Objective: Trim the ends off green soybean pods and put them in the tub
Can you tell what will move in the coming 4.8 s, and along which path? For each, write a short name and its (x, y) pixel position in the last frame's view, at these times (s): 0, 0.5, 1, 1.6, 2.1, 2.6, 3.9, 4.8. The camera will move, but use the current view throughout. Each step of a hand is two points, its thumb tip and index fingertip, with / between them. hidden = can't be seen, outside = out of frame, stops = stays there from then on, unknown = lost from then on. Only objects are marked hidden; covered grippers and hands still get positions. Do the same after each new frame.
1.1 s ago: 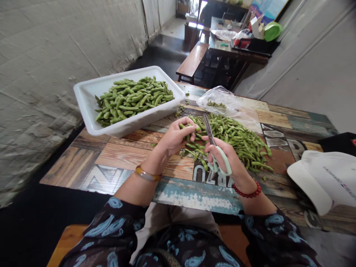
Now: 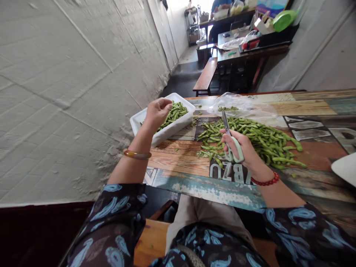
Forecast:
scissors with pale green handles: (230, 136) (232, 133) (225, 137) (216, 144) (215, 146) (217, 147) (215, 143) (220, 139)
handful of green soybean pods: hidden hidden (202, 136) (200, 139) (201, 141) (202, 142) (201, 133) (204, 146)
left hand: (171, 107)/(172, 105) (208, 147)/(209, 147) (204, 133)/(204, 135) (203, 134)/(203, 136) (205, 135)/(203, 139) (206, 136)/(203, 140) (204, 135)/(200, 134) (209, 148)/(207, 147)
right hand: (222, 134)/(218, 132) (224, 130)/(222, 128) (217, 136)/(216, 134) (208, 152)/(210, 147) (207, 153)/(210, 149) (208, 151)/(210, 151) (209, 146)/(210, 150) (215, 139)/(213, 138)

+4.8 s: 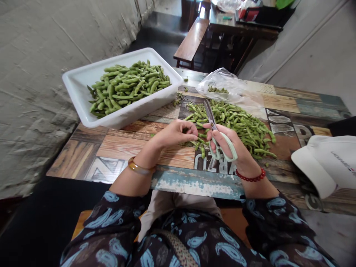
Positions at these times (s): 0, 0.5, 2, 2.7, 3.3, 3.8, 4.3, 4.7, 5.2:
scissors with pale green handles: (215, 131) (214, 133) (210, 138) (208, 138) (208, 138) (209, 137) (216, 131) (215, 131) (212, 134)
handful of green soybean pods: (192, 136) (188, 127) (185, 123) (189, 117) (188, 125) (190, 123) (188, 124) (188, 128) (180, 118)
left hand: (199, 140)/(195, 138) (196, 129)/(193, 132) (194, 124)/(188, 125) (191, 115)/(184, 119) (199, 127)/(192, 125) (196, 125)/(193, 120) (189, 122)/(191, 124) (190, 132)/(191, 132) (192, 122)/(186, 121)
right hand: (212, 131)/(204, 128) (209, 133)/(201, 130) (204, 138)/(197, 136) (204, 141)/(194, 134) (203, 140)/(195, 136) (203, 138)/(198, 134) (212, 130)/(204, 127) (210, 131)/(203, 129) (208, 135)/(201, 132)

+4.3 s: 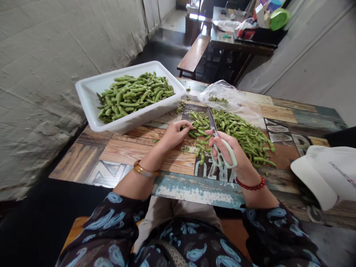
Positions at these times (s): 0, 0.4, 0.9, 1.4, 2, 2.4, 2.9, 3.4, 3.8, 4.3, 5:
scissors with pale green handles: (217, 138) (216, 138) (213, 140) (210, 143) (209, 146) (209, 147) (211, 144) (210, 145) (209, 146) (213, 141) (209, 144)
handful of green soybean pods: (190, 131) (190, 135) (183, 125) (183, 125) (188, 126) (189, 128) (188, 126) (187, 125) (186, 126) stops
left hand: (191, 128)/(193, 130) (192, 138)/(192, 138) (194, 129)/(188, 127) (195, 126)/(190, 128) (199, 129)/(192, 132) (200, 131)/(192, 135) (197, 130)/(194, 129) (194, 127)/(188, 125) (196, 128)/(189, 127) (188, 124)/(187, 127) (193, 127)/(194, 126)
right hand: (213, 137)/(206, 134) (211, 138)/(204, 136) (209, 142)/(203, 139) (205, 146)/(200, 141) (204, 152)/(197, 144) (202, 152)/(197, 144) (205, 145)/(199, 141) (205, 149)/(197, 142) (204, 148)/(197, 142) (208, 143)/(201, 137) (205, 146)/(197, 140)

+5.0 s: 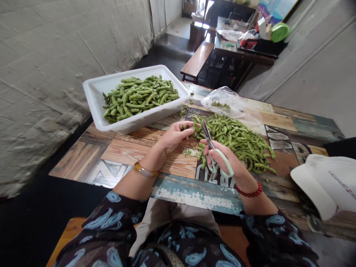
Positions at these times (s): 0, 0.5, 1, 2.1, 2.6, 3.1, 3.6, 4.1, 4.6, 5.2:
scissors with pale green handles: (212, 148) (211, 149) (212, 150) (211, 149) (211, 149) (212, 148) (212, 148) (213, 148) (233, 139) (245, 176)
handful of green soybean pods: (187, 128) (191, 130) (191, 132) (188, 129) (187, 129) (188, 128) (190, 130) (189, 129) (192, 135) (198, 154)
left hand: (197, 130)/(198, 129) (201, 134)/(195, 136) (203, 138)/(197, 138) (198, 126)/(187, 128) (199, 126)/(189, 129) (201, 127)/(191, 130) (204, 129)/(193, 132) (201, 128)/(193, 130) (202, 137)/(197, 132) (202, 158)/(200, 157)
right hand: (208, 150)/(200, 143) (207, 155)/(199, 146) (206, 154)/(200, 151) (206, 154)/(199, 146) (207, 153)/(199, 144) (209, 153)/(200, 146) (208, 151)/(199, 148) (210, 146)/(202, 146) (236, 134)/(219, 136) (237, 181)/(228, 166)

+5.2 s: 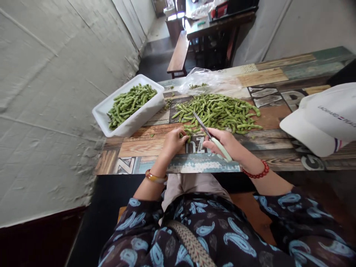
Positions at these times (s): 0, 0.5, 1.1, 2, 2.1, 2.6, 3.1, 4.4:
scissors with pale green handles: (211, 137) (180, 116) (196, 137) (190, 143) (191, 142) (193, 142) (194, 144) (204, 127)
handful of green soybean pods: (183, 136) (178, 139) (168, 145) (171, 148) (171, 147) (169, 151) (175, 152) (179, 144)
right hand: (200, 142)/(199, 134) (172, 133)/(164, 105) (198, 151)/(188, 132) (191, 158)/(182, 140) (192, 157)/(184, 140) (192, 157)/(186, 137) (195, 157)/(186, 140) (197, 134)/(194, 122)

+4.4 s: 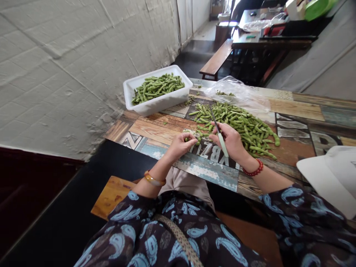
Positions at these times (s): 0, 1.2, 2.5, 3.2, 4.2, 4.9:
scissors with pale green handles: (219, 132) (205, 143) (204, 142) (206, 140) (206, 141) (221, 130)
handful of green soybean pods: (188, 139) (184, 138) (183, 140) (185, 139) (184, 138) (201, 131)
left hand: (199, 140)/(195, 142) (196, 138)/(195, 139) (196, 138)/(190, 136) (197, 136)/(189, 136) (193, 132)/(188, 133) (203, 132)/(205, 131)
right hand: (209, 136)/(210, 125) (200, 156)/(199, 138) (200, 156)/(200, 137) (200, 154)/(200, 136) (201, 153)/(201, 136) (212, 134)/(213, 122)

